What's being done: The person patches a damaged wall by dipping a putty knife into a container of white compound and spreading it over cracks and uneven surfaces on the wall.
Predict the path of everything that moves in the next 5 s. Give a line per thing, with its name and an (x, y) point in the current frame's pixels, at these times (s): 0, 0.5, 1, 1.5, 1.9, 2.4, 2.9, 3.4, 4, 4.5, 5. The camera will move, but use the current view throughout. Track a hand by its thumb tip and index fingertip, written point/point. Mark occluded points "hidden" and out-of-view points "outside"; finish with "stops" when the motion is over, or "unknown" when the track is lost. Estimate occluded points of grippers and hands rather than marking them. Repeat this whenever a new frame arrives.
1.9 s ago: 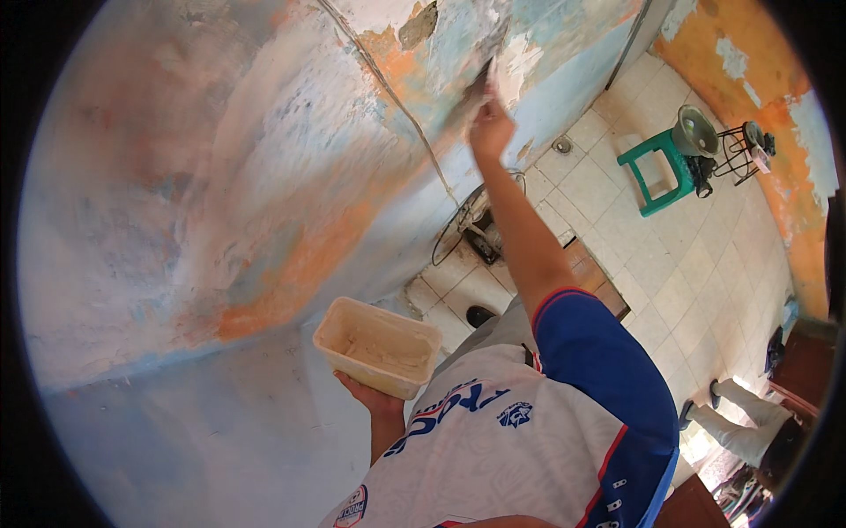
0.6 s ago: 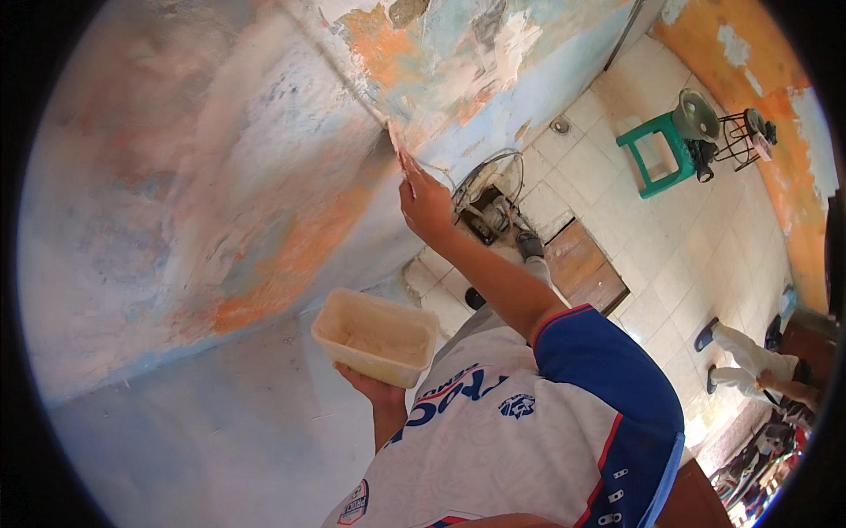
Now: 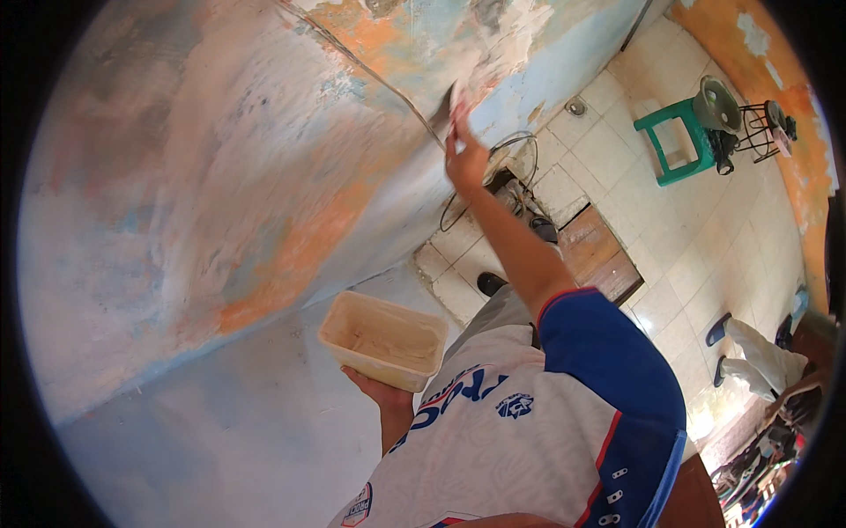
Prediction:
translucent plastic putty container: (383, 341) (384, 340) (381, 348) (384, 345) (386, 342) (384, 342) (390, 338) (390, 338) (388, 343) (395, 303) (434, 211)
red putty knife: (457, 106) (459, 110) (502, 92) (513, 92) (478, 160) (455, 150) (451, 127) (452, 114) (428, 134) (559, 175) (566, 85)
right hand: (454, 132)/(460, 108) (451, 130)/(456, 112) (492, 116)/(496, 100) (495, 117)/(503, 100) (476, 168)/(480, 148) (458, 168)/(465, 145) (450, 143)/(457, 124) (440, 136)/(455, 110) (427, 160)/(433, 131) (569, 174)/(566, 160) (600, 85)/(581, 50)

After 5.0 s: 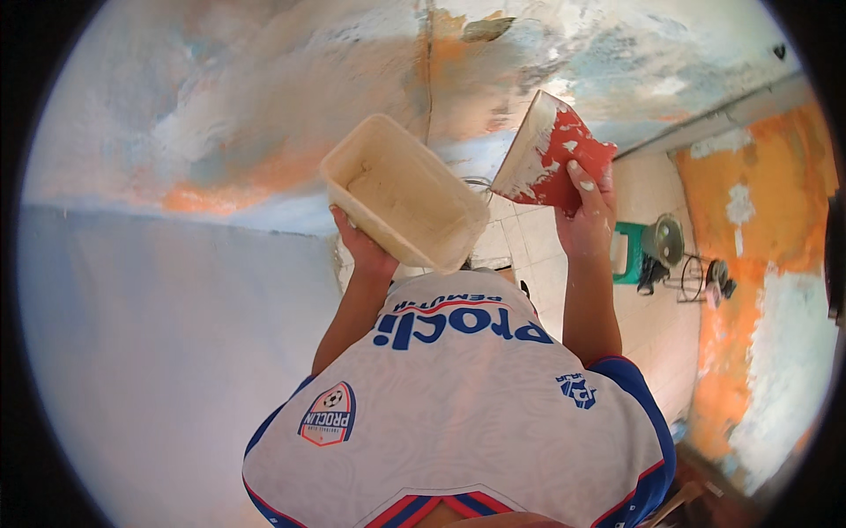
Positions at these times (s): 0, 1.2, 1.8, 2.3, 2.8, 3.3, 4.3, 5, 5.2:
translucent plastic putty container: (404, 193) (349, 238) (296, 266) (276, 269) (257, 294) (251, 319) hidden (252, 321) (254, 320)
red putty knife: (553, 156) (351, 263) (293, 292) (339, 213) (415, 144) (362, 178) (333, 203) (413, 142) (363, 143)
left hand: (329, 208)/(365, 174) (296, 296)/(309, 235) (239, 296)/(262, 251) (222, 286)/(246, 249) (211, 315)/(231, 280) (215, 338)/(231, 304) unknown
right hand: (574, 166)/(577, 141) (361, 265)/(348, 259) (301, 299)/(299, 289) (351, 222)/(351, 196) (402, 155)/(418, 148) (353, 188)/(361, 170) (334, 199)/(335, 187) (390, 160)/(400, 148) (349, 173)/(356, 156)

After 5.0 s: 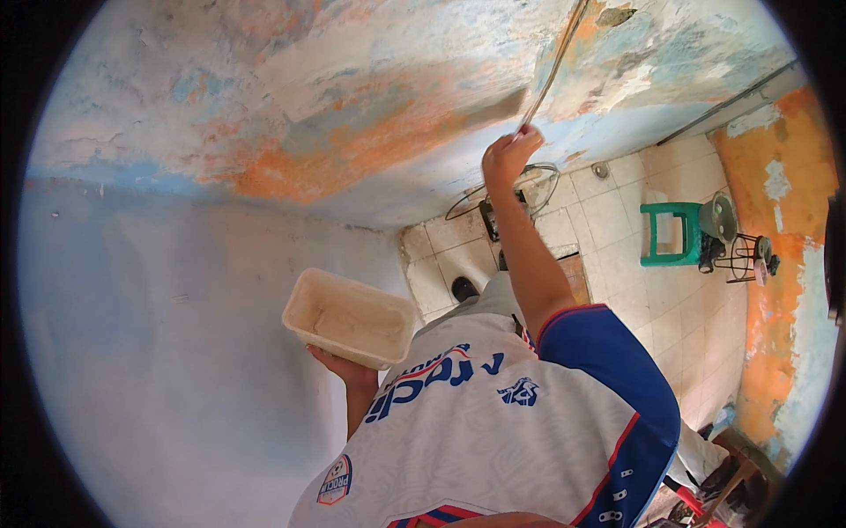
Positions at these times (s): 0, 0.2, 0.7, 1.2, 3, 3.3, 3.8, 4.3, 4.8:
translucent plastic putty container: (350, 318) (352, 317) (357, 315) (353, 322) (356, 330) (368, 287) (407, 258) (411, 243) (427, 245)
red putty knife: (525, 121) (469, 122) (496, 109) (444, 127) (395, 217) (454, 175) (426, 280) (464, 294) (491, 302)
right hand: (501, 138)/(511, 127) (455, 153)/(462, 135) (481, 135)/(490, 118) (427, 154)/(438, 136) (409, 225)/(410, 209) (488, 186)/(490, 136) (494, 279)/(428, 262) (505, 292)/(462, 282) (518, 301)/(483, 286)

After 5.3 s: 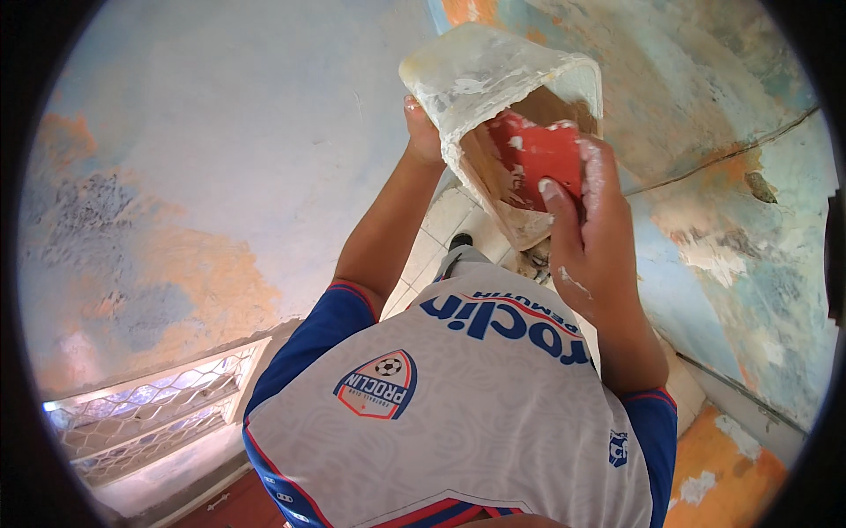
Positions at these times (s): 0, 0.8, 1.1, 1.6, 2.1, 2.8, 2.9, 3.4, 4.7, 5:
translucent plastic putty container: (500, 116) (456, 132) (455, 139) (411, 131) (354, 153) (353, 151) (354, 152) (357, 160) stops
red putty knife: (535, 161) (549, 185) (580, 173) (566, 169) (561, 102) (500, 94) (513, 120) (487, 99) (549, 144) (564, 121)
left hand: (402, 102)/(467, 61) (382, 103)/(432, 75) (388, 109)/(430, 88) (366, 97)/(408, 93) (324, 118)/(358, 117) (328, 124)/(361, 125) stops
right hand: (554, 179)/(556, 131) (589, 198)/(587, 144) (598, 191)/(597, 161) (562, 173)/(569, 166) (539, 97)/(566, 103) (500, 102)/(521, 96) (507, 123)/(528, 119) (482, 116)/(504, 105) (532, 147)/(552, 146) (538, 125)/(557, 123)

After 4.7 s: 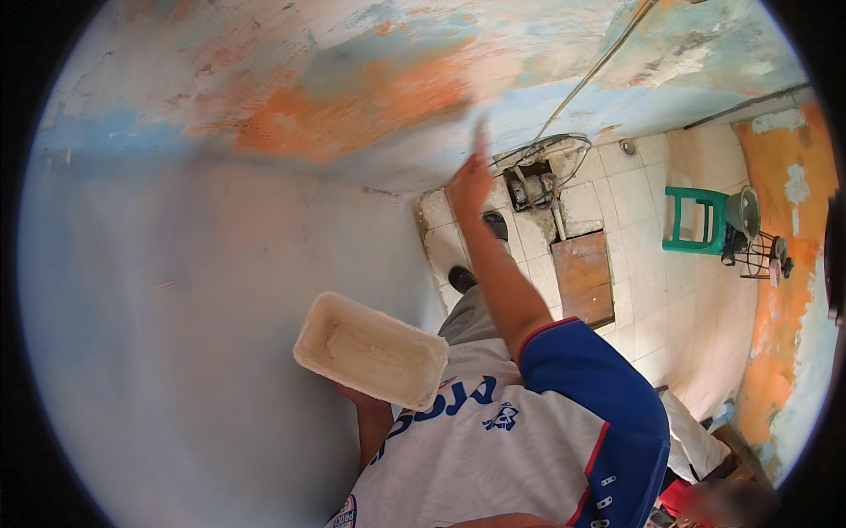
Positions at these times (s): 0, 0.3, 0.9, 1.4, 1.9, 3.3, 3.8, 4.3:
translucent plastic putty container: (371, 351) (375, 347) (373, 333) (373, 336) (368, 332) (377, 326) stops
red putty knife: (480, 136) (469, 103) (506, 87) (560, 104) (396, 147) (478, 138) (367, 172) (374, 135)
left hand: (322, 362)/(343, 325) (320, 360)/(341, 323) (315, 356)/(334, 313) (313, 357)/(333, 314) (316, 354)/(335, 313) (318, 347)/(339, 308) stops
right hand: (472, 155)/(483, 134) (454, 133)/(465, 112) (486, 112)/(503, 92) (533, 119)/(551, 107) (421, 172)/(421, 141) (467, 169)/(478, 144) (386, 202)/(379, 168) (373, 171)/(369, 144)

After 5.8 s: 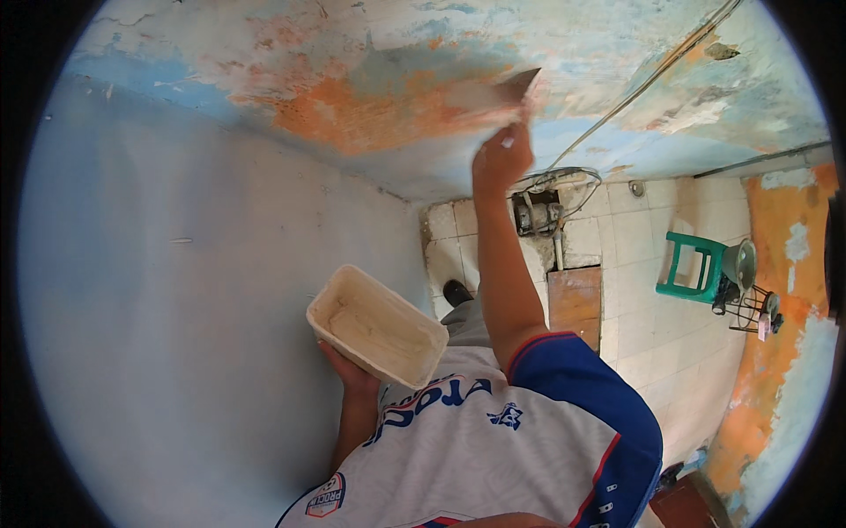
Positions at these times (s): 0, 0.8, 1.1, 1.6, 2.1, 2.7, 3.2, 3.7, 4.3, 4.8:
translucent plastic putty container: (377, 326) (375, 321) (372, 320) (366, 329) (371, 326) (375, 327) (379, 329) (388, 322) (399, 280) (514, 320)
red putty knife: (526, 100) (456, 112) (548, 133) (397, 153) (538, 128) (478, 115) (490, 104) (405, 190) (419, 407) (581, 396)
left hand: (317, 342)/(340, 309) (315, 335)/(340, 303) (310, 331)/(337, 298) (308, 337)/(335, 306) (311, 341)/(337, 307) (313, 341)/(338, 305) (319, 344)/(342, 310) (323, 344)/(346, 309) (330, 358)/(332, 288) (437, 360)/(462, 273)
right hand: (490, 125)/(510, 104) (448, 140)/(454, 118) (524, 157)/(537, 139) (389, 185)/(397, 157) (518, 140)/(536, 126) (456, 139)/(468, 121) (466, 139)/(482, 113) (423, 195)/(418, 174) (469, 410)/(433, 406) (623, 392)/(608, 390)

